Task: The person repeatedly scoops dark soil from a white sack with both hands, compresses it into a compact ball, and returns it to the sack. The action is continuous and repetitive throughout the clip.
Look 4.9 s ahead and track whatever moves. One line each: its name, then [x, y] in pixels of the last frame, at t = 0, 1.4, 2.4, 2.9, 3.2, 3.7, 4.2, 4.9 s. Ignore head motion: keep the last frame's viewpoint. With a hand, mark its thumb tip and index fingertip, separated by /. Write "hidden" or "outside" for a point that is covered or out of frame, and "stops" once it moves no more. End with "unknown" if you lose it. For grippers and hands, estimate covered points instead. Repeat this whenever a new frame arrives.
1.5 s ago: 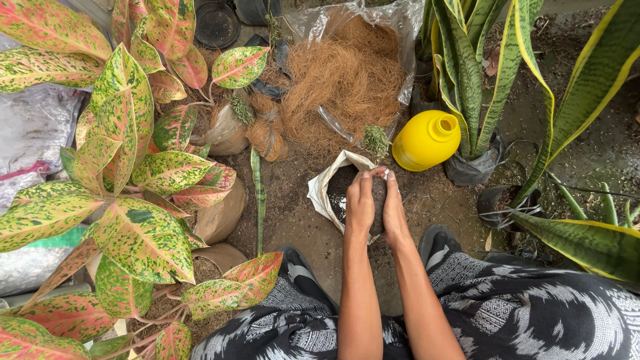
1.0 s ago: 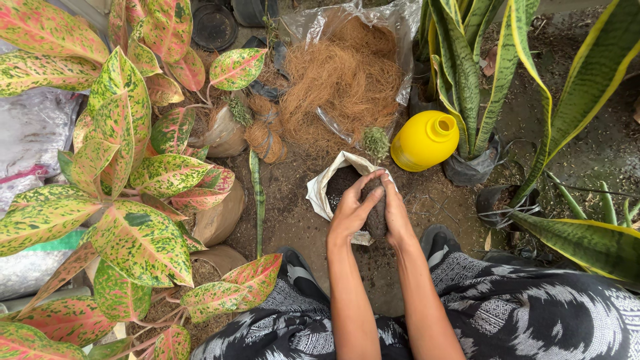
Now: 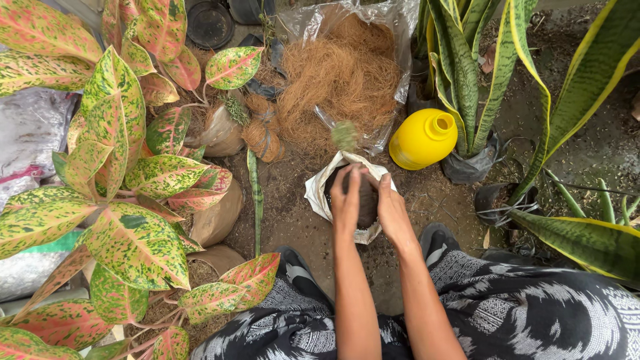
soil ball with small green plant: [365, 200] [362, 199] [363, 201] [365, 202] [362, 199] [370, 198] [360, 197] [382, 196]
left hand: [356, 170]/[361, 164] [342, 172]/[361, 174] [352, 172]/[361, 175] [350, 174]/[358, 176] [344, 170]/[357, 175] [363, 175]/[366, 172] [329, 172]/[349, 168] [330, 170]/[348, 166]
right hand: [388, 175]/[368, 175] [387, 173]/[373, 171] [386, 174]/[370, 173] [386, 174]/[370, 173] [384, 173]/[368, 173] [400, 173]/[375, 174] [394, 171]/[371, 170] [375, 180]/[374, 184]

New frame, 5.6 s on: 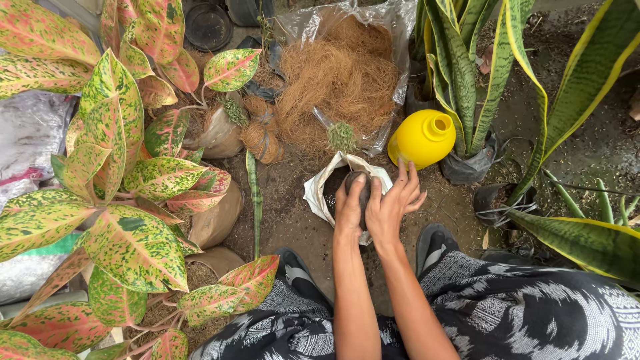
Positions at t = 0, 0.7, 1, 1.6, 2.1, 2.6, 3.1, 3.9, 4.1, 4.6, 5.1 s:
soil ball with small green plant: [359, 195] [378, 191] [378, 193] [396, 190] stops
left hand: [361, 176]/[367, 172] [335, 166]/[350, 167] [336, 168]/[343, 169] [371, 175]/[368, 167] [395, 195]/[376, 181] [394, 188]/[380, 174] [395, 192]/[388, 185] [371, 182]/[381, 178] [363, 180]/[371, 181] [360, 186]/[359, 173] [359, 193]/[355, 170]
right hand: [376, 179]/[402, 161] [402, 168]/[372, 173] [394, 166]/[369, 178] [433, 172]/[391, 175] [434, 170]/[391, 172] [430, 171]/[392, 174] [429, 172]/[393, 177] [422, 174]/[388, 177] [424, 175]/[387, 179] [425, 173]/[390, 175] [426, 173]/[391, 175]

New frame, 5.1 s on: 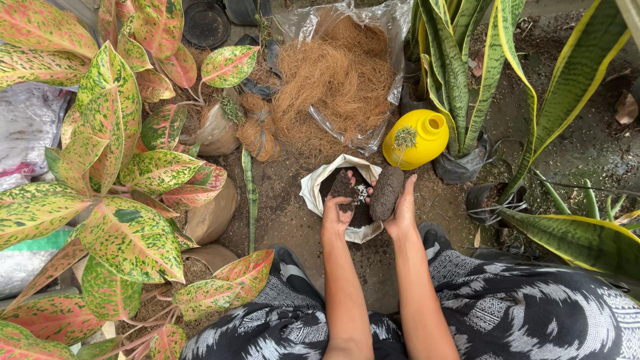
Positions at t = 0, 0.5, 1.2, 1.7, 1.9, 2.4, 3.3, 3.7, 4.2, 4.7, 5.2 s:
soil ball with small green plant: [386, 193] [384, 192] [381, 193] [372, 194] [370, 195] [367, 192] [363, 201] [365, 194] [363, 199] [360, 198] [358, 194]
left hand: [350, 195]/[347, 173] [325, 182]/[347, 174] [347, 187]/[352, 174] [332, 180]/[346, 169] [337, 178]/[353, 169] [355, 184]/[354, 172] [334, 178]/[338, 176] [350, 177]/[354, 172] [326, 174]/[346, 171] [336, 173]/[354, 174] [342, 173]/[358, 191]
right hand: [416, 175]/[382, 177] [413, 175]/[380, 176] [408, 173]/[377, 177] [394, 175]/[369, 177] [391, 175]/[372, 177] [380, 179]/[367, 179] [384, 181]/[359, 184] [379, 183]/[358, 183] [384, 179]/[364, 180] [380, 180]/[360, 182] [371, 183]/[365, 178]

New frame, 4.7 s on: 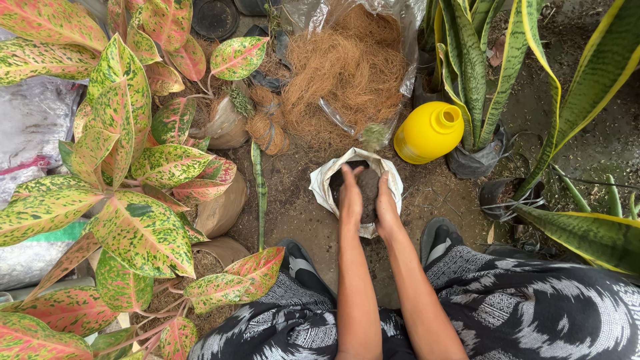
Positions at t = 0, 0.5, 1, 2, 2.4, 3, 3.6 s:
left hand: [343, 167]/[361, 169] [350, 168]/[365, 185] [342, 170]/[364, 181] [350, 170]/[361, 177] [361, 169]/[365, 176] [370, 171]/[371, 173] [377, 175]/[374, 173]

